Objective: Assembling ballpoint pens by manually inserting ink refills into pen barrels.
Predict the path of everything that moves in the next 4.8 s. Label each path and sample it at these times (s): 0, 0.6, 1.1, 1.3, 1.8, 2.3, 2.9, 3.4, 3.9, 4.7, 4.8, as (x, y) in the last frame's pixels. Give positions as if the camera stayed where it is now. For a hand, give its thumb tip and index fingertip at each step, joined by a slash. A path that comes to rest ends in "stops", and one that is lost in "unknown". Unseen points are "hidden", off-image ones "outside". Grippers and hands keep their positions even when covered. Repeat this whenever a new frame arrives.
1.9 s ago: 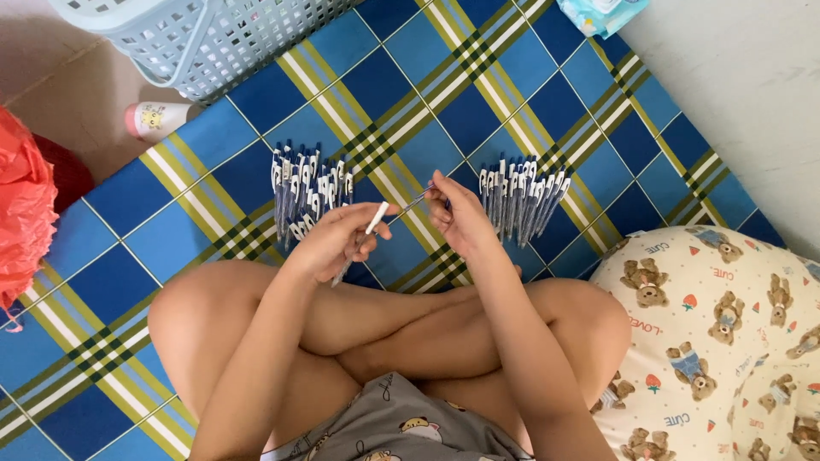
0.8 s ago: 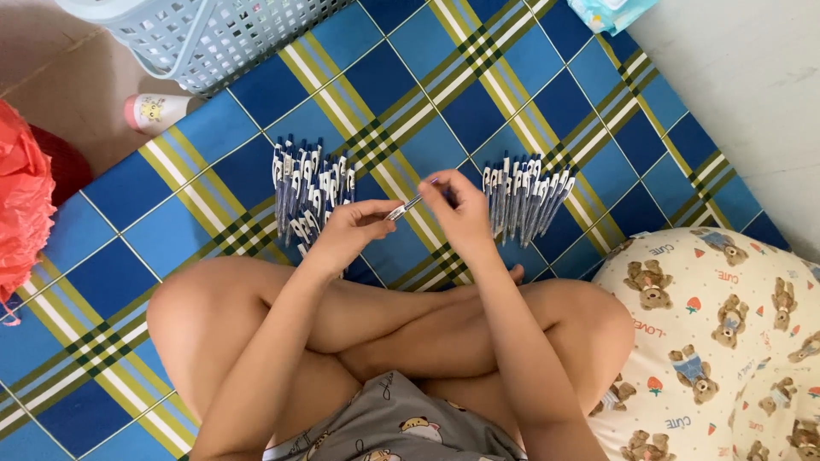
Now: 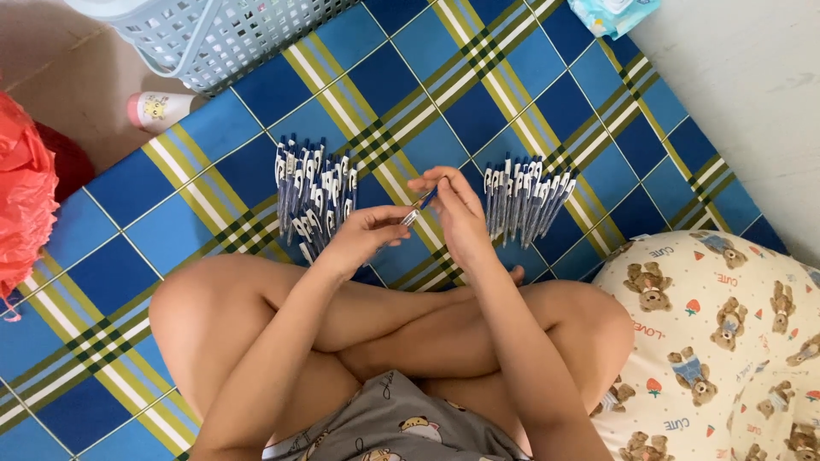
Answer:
clear ballpoint pen with white clip: (405, 223) (405, 227) (404, 229) (404, 231) (400, 223) (420, 207) (449, 192) (477, 178) stops
clear ballpoint pen with white clip: hidden hidden hidden hidden hidden hidden hidden (402, 234) (412, 204) (403, 198) (401, 195)
left hand: (405, 229)/(413, 211) (408, 228)/(416, 211) (407, 226)/(416, 211) (408, 228)/(415, 211) (403, 226)/(409, 208) (393, 194)/(381, 182) (362, 195)/(361, 173) (395, 187)/(387, 169) (411, 207)/(422, 192) (411, 205)/(411, 191) (402, 197)/(410, 186)
right hand: (443, 178)/(427, 176) (439, 177)/(423, 174) (434, 180)/(415, 182) (427, 182)/(406, 182) (411, 198)/(413, 220) (417, 221)/(420, 204) (435, 202)/(441, 191) (395, 221)/(397, 209) (425, 179)/(425, 187) (454, 183)/(449, 181) (438, 188)/(431, 185)

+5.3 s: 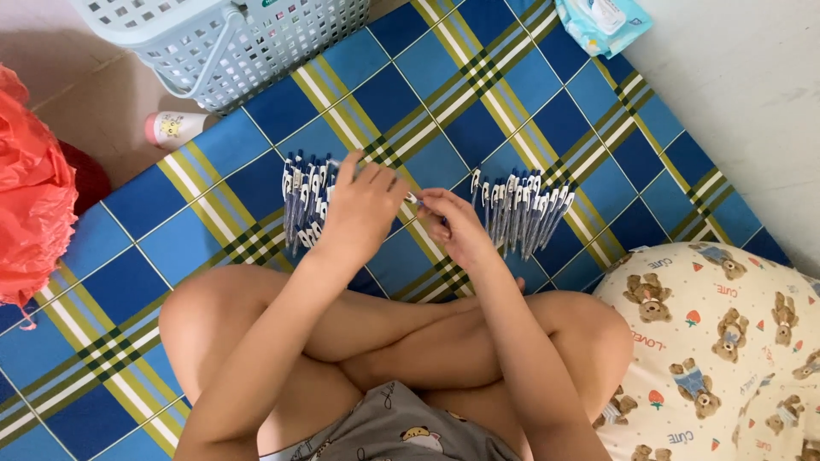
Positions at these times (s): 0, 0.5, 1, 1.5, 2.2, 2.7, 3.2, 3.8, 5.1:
clear ballpoint pen with white clip: (400, 196) (350, 192) (363, 230) (383, 226) (387, 227) (411, 240) (404, 226) (408, 228) hidden
clear ballpoint pen with white clip: (354, 196) (354, 196) (354, 196) (354, 196) (354, 196) (354, 196) (354, 196) (354, 196) (392, 215)
thin ink refill: hidden (421, 191) (425, 210) (431, 201) (422, 208) hidden hidden hidden hidden
left hand: (393, 189)/(398, 188) (360, 196)/(366, 184) (371, 208)/(383, 198) (392, 230)/(395, 213) (395, 231)/(399, 216) (420, 244)/(421, 230) (406, 234)/(409, 221) (416, 214)/(408, 209) (406, 235)/(405, 223)
right hand: (427, 198)/(419, 194) (447, 184)/(439, 184) (447, 184)/(445, 199) (461, 176)/(454, 195) (457, 191)/(434, 185) (449, 190)/(429, 186) (426, 196)/(423, 213) (404, 237)/(406, 226) (462, 171)/(455, 181)

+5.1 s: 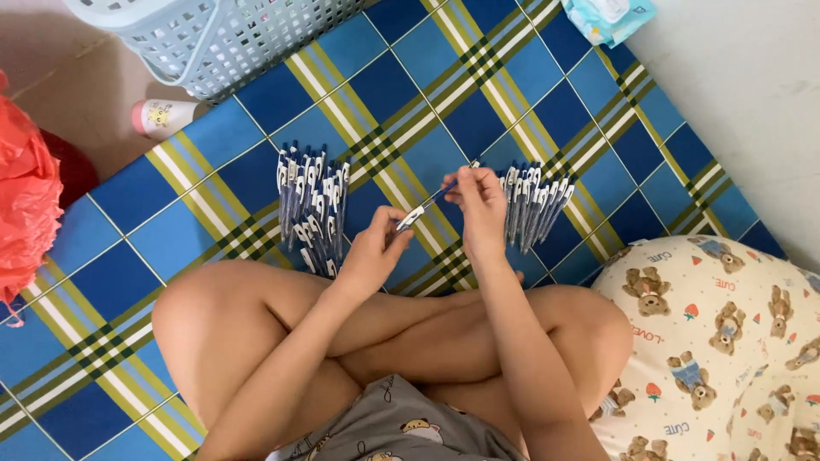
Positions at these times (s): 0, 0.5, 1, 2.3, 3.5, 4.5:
clear ballpoint pen with white clip: (402, 224) (404, 225) (400, 220) (380, 235) (399, 224) (404, 226)
thin ink refill: hidden (438, 203) hidden (421, 208) (423, 203) hidden
left hand: (406, 233)/(405, 221) (405, 230)/(412, 222) (403, 229)/(405, 217) (385, 217)/(398, 211) (403, 231)/(405, 214) (401, 235)/(407, 220)
right hand: (464, 168)/(456, 177) (478, 167)/(473, 172) (489, 167)/(471, 168) (447, 181)/(439, 194) (451, 180)/(439, 179) (409, 195)/(425, 232)

